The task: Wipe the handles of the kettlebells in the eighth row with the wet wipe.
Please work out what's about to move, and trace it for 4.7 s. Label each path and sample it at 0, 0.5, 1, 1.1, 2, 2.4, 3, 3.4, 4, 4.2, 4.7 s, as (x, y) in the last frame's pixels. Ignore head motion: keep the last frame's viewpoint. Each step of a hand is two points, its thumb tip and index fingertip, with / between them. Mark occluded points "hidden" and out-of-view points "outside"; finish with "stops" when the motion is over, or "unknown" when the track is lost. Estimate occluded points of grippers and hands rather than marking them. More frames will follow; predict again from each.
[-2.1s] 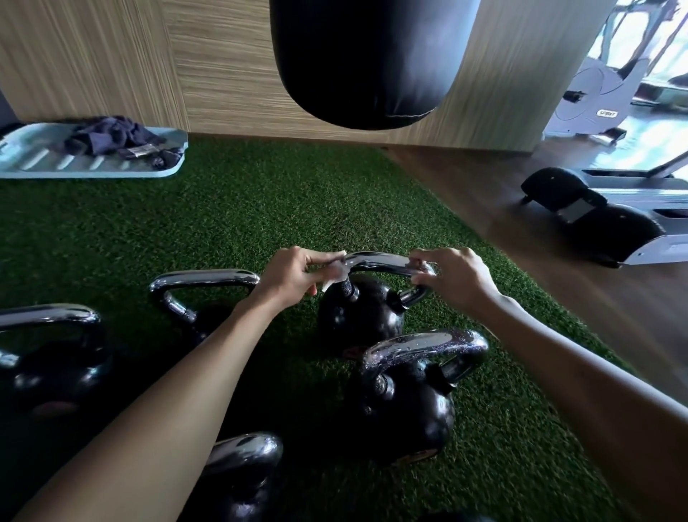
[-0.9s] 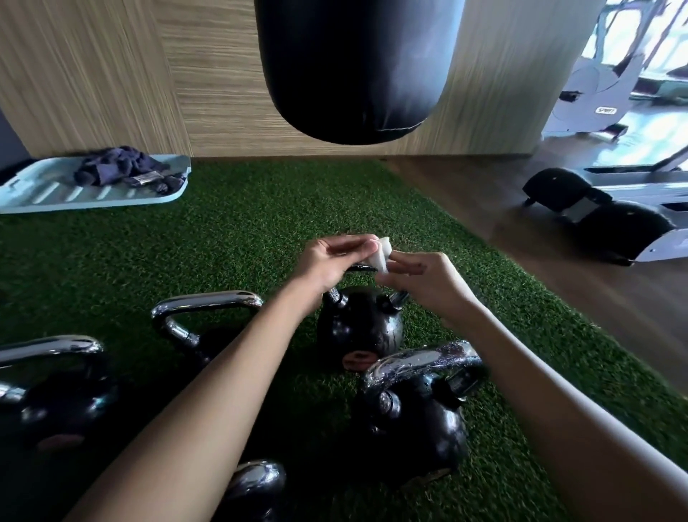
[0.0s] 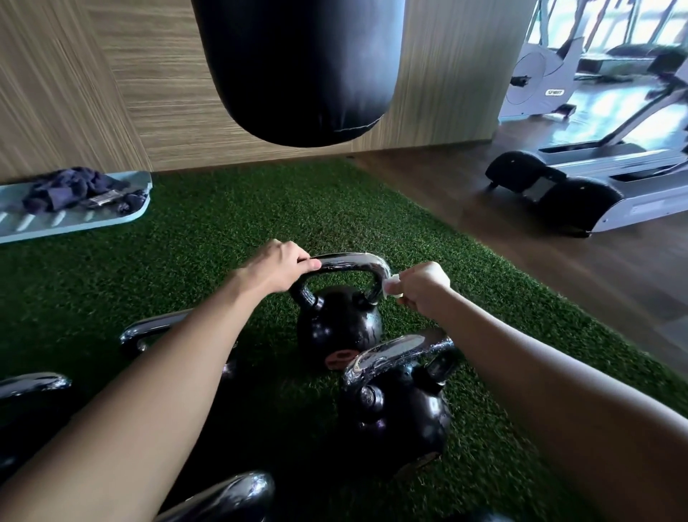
white wet wipe: (392, 285) (366, 271) (366, 280) (365, 281) (366, 280) (375, 269) (348, 264) (336, 269) (304, 301) (307, 314) (327, 288)
black kettlebell with chrome handle: (340, 314) (330, 313) (327, 313) (327, 312) (329, 313) (327, 313) (325, 315) (317, 317) (332, 309) (329, 310) (315, 316)
left hand: (320, 260)/(307, 268) (318, 266)/(288, 281) (319, 272)/(305, 273) (319, 274)/(306, 274) (301, 297)/(322, 250) (303, 298)/(324, 250) (304, 278)/(324, 259) (298, 289)/(325, 257) (290, 292)/(324, 255) (289, 291)/(324, 254) (318, 295)/(319, 252)
right hand: (386, 288)/(397, 285) (359, 274)/(373, 265) (364, 289)/(373, 284) (361, 286)/(371, 282) (362, 279)/(372, 278) (381, 269)/(382, 264) (359, 281)/(360, 263) (333, 270)/(343, 262) (301, 294)/(310, 297) (304, 309)/(310, 311) (325, 295)/(332, 286)

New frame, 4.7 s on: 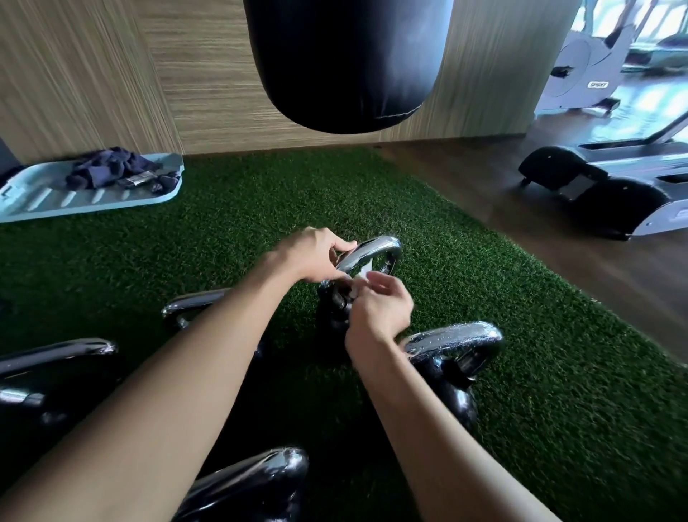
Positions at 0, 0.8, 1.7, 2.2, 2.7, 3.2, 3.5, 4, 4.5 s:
white wet wipe: (362, 276) (417, 227) (392, 267) (412, 261) (416, 264) (411, 259) (399, 226) (372, 222) (336, 218)
black kettlebell with chrome handle: (349, 302) (365, 306) (383, 311) (382, 312) (382, 312) (381, 309) (372, 302) stops
left hand: (353, 282)/(355, 240) (358, 284)/(349, 256) (359, 313)/(357, 274) (359, 313)/(358, 274) (358, 315)/(353, 282) (356, 308)/(356, 268) (358, 271)/(354, 239) (380, 227)/(369, 212) (336, 217)/(325, 206)
right hand: (359, 283)/(367, 274) (414, 225)/(420, 215) (394, 260)/(383, 262) (410, 259)/(394, 260) (420, 263)/(395, 265) (417, 260)/(403, 256) (411, 228)/(404, 219) (381, 225)/(380, 217) (381, 259)/(375, 240)

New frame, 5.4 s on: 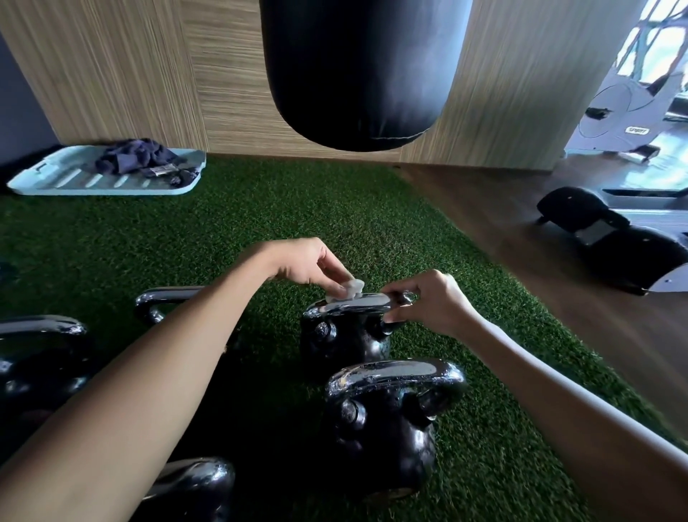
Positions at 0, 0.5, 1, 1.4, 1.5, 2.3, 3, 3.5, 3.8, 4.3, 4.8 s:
white wet wipe: (348, 290) (361, 288) (319, 295) (312, 301) (308, 308) (324, 246) (341, 300) (319, 300) (321, 300) (319, 295) (333, 286)
black kettlebell with chrome handle: (347, 334) (346, 337) (344, 337) (343, 337) (343, 338) (335, 323) (339, 321) (339, 314) (341, 316) (344, 316) (347, 317)
left hand: (346, 294)/(353, 283) (361, 297)/(365, 290) (316, 308)/(327, 296) (308, 314)/(324, 303) (309, 324)/(326, 316) (323, 263)/(322, 238) (304, 290)/(316, 256) stops
right hand: (388, 319)/(384, 288) (391, 320)/(387, 288) (393, 318)/(390, 291) (395, 320)/(390, 290) (394, 320)/(390, 288) (337, 256)/(340, 227) (350, 306)/(356, 306) (322, 310)/(323, 299) (319, 308)/(332, 301) (320, 299)/(327, 296) (334, 280)/(343, 282)

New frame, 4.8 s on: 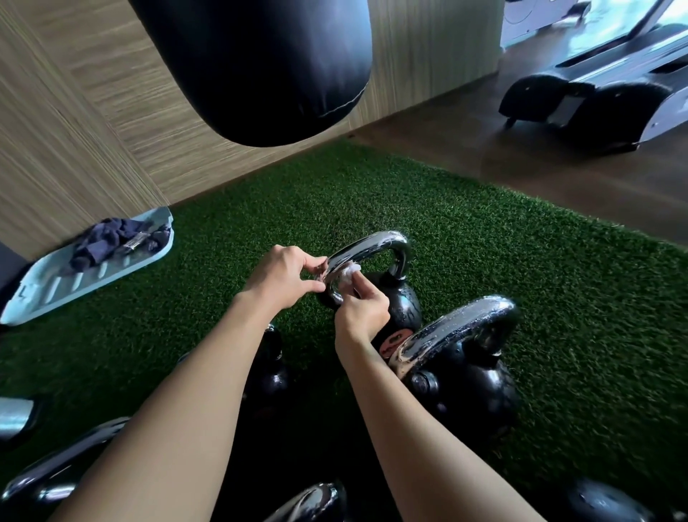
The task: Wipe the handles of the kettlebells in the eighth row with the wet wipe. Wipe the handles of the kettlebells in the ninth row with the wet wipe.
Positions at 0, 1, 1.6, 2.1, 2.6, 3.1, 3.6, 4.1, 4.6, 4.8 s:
white wet wipe: (348, 276) (385, 265) (399, 245) (426, 242) (420, 255) (428, 261) (450, 284) (444, 317) (470, 314) (471, 312)
black kettlebell with chrome handle: (376, 298) (370, 304) (376, 297) (392, 289) (394, 290) (372, 300) (376, 294) stops
black kettlebell with chrome handle: (458, 369) (458, 369) (458, 369) (458, 369) (458, 369) (458, 369) (461, 383) stops
left hand: (324, 288)/(322, 257) (330, 284)/(326, 261) (354, 250)/(340, 246) (389, 228)/(377, 233) (396, 227)/(384, 234) (334, 280)/(324, 274) (441, 353)/(426, 324) (435, 359)/(420, 329) (466, 356)/(441, 316) (458, 351)/(437, 309)
right hand: (347, 269)/(356, 267) (382, 275)/(387, 257) (407, 247)/(401, 240) (427, 242)/(430, 239) (429, 260)/(426, 256) (442, 268)/(438, 257) (468, 293)/(463, 278) (466, 337)/(451, 317) (482, 332)/(458, 302) (473, 327)/(454, 300)

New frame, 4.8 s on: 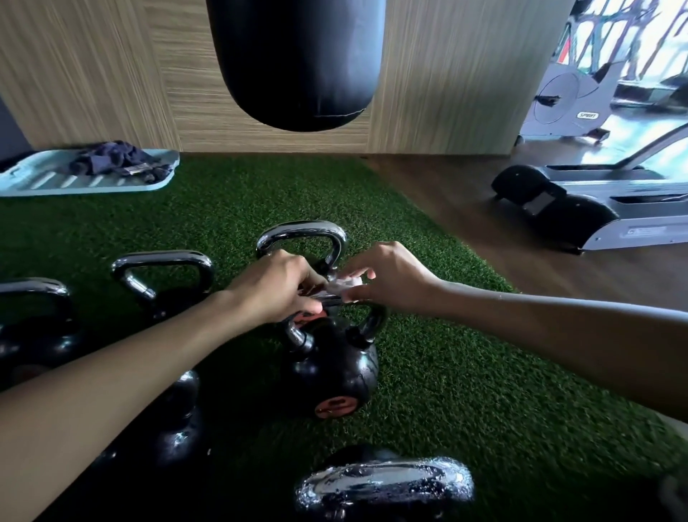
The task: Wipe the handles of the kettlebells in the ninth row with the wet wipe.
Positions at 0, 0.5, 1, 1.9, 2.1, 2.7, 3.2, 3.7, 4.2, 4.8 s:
white wet wipe: (345, 285) (378, 290) (393, 313) (380, 272) (354, 282) (292, 300) (292, 310) (272, 322) (263, 322) (317, 297)
left hand: (323, 308)/(325, 277) (317, 307)/(319, 281) (320, 303)/(323, 279) (386, 292)/(379, 258) (360, 287)/(358, 263) (295, 312)/(296, 288) (292, 320)/(292, 296) (280, 336)/(276, 312) (269, 331)/(261, 306) (293, 318)/(295, 271)
right hand: (340, 294)/(339, 274) (376, 297)/(373, 282) (392, 321)/(389, 307) (381, 283)/(382, 283) (373, 298)/(365, 285) (358, 299)/(355, 286) (376, 302)/(375, 291) (362, 300)/(351, 280) (356, 302)/(350, 276) (314, 309)/(322, 305)

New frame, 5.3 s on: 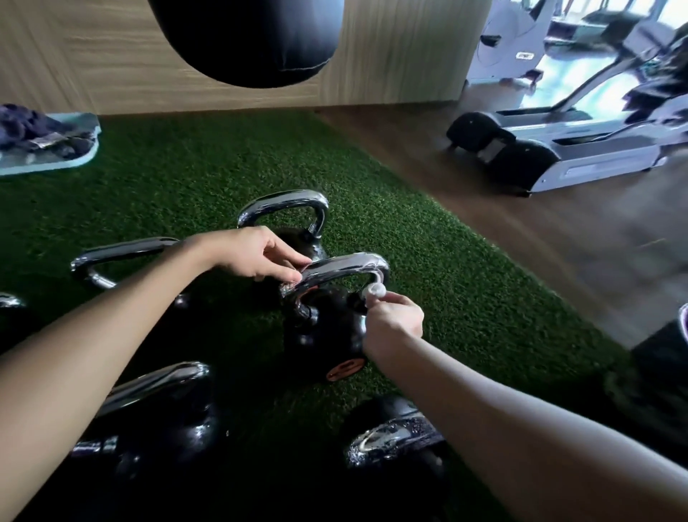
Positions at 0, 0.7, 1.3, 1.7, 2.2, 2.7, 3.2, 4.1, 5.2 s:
white wet wipe: (375, 291) (382, 291) (353, 275) (309, 285) (296, 304) (306, 314) (368, 236) (369, 275) (368, 304)
black kettlebell with chrome handle: (332, 320) (331, 319) (330, 318) (332, 315) (336, 314) (334, 314) (333, 321) (347, 332) (350, 346)
left hand: (298, 280)/(314, 263) (294, 283)/(307, 270) (291, 284)/(306, 270) (291, 285)/(308, 270) (291, 287)/(308, 269) (294, 285)/(307, 267) (335, 286)/(333, 248) (355, 316)/(348, 288) (362, 351)/(352, 314)
right hand: (371, 292)/(374, 293) (385, 283)/(383, 284) (350, 269)/(362, 269) (310, 282)/(321, 280) (300, 304)/(306, 298) (307, 311)/(315, 307) (379, 244)/(366, 229) (380, 269)/(359, 265) (375, 302)/(365, 302)

